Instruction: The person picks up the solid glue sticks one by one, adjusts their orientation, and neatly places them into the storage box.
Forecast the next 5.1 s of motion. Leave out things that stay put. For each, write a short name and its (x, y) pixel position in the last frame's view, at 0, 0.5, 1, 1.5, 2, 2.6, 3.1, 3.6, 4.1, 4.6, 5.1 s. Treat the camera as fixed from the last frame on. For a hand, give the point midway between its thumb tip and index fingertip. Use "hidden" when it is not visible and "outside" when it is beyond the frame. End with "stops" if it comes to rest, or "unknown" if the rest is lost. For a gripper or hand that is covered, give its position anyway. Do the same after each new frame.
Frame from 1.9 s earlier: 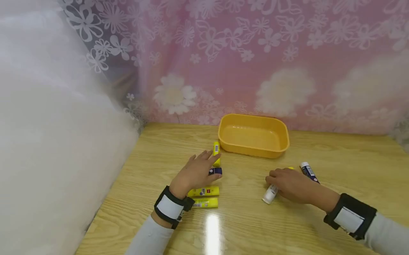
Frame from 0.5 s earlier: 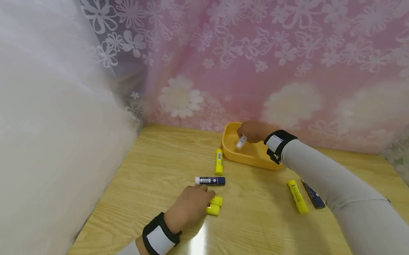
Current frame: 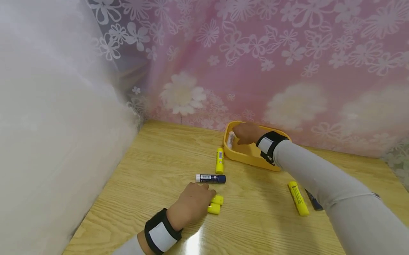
yellow glue stick: (298, 198) (298, 198) (298, 198) (298, 198) (298, 198) (298, 198) (290, 197) (276, 155) (248, 142) (235, 145) (234, 144)
right hand: (239, 141) (234, 144) (237, 142) (240, 141) (271, 162) (295, 195) (289, 197) (280, 157) (252, 138) (237, 139) (237, 139)

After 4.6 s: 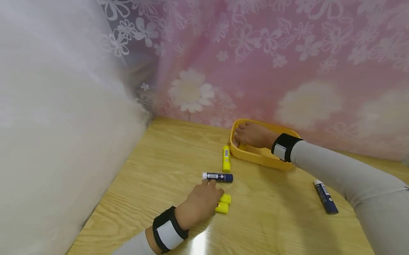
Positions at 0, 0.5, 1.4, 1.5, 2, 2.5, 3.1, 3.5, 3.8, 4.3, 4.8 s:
navy glue stick with white end: (326, 197) (326, 197) (326, 197) (326, 197) (326, 197) (336, 190) (328, 193) (318, 184) (299, 157) (262, 136) (249, 138)
right hand: (245, 138) (245, 138) (257, 142) (264, 142) (305, 159) (327, 183) (321, 193) (313, 185) (292, 161) (262, 138) (249, 137)

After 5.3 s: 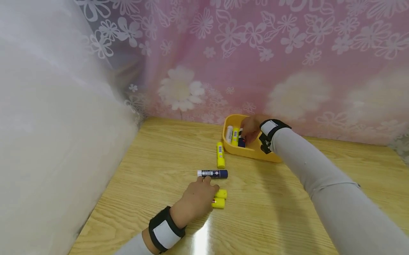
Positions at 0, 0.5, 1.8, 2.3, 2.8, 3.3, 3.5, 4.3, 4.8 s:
yellow glue stick: (220, 193) (220, 193) (220, 193) (220, 193) (219, 189) (224, 190) (225, 191) (235, 191) (249, 176)
left hand: (217, 199) (217, 198) (217, 199) (218, 200) (221, 196) (223, 193) (224, 194) (239, 196) (254, 177)
right hand: (243, 135) (242, 136) (243, 134) (257, 123) (296, 134) (290, 136) stops

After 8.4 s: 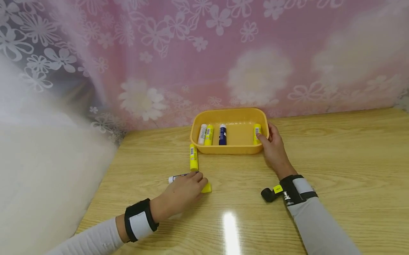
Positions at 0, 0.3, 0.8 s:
yellow glue stick: hidden (204, 189) (233, 136)

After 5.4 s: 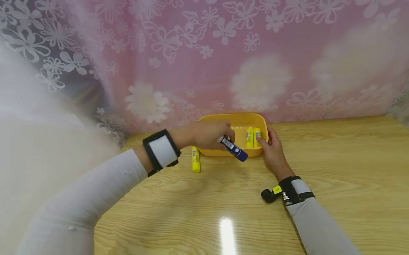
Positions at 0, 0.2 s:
navy glue stick with white end: (233, 149) (240, 132)
left hand: (232, 148) (243, 130)

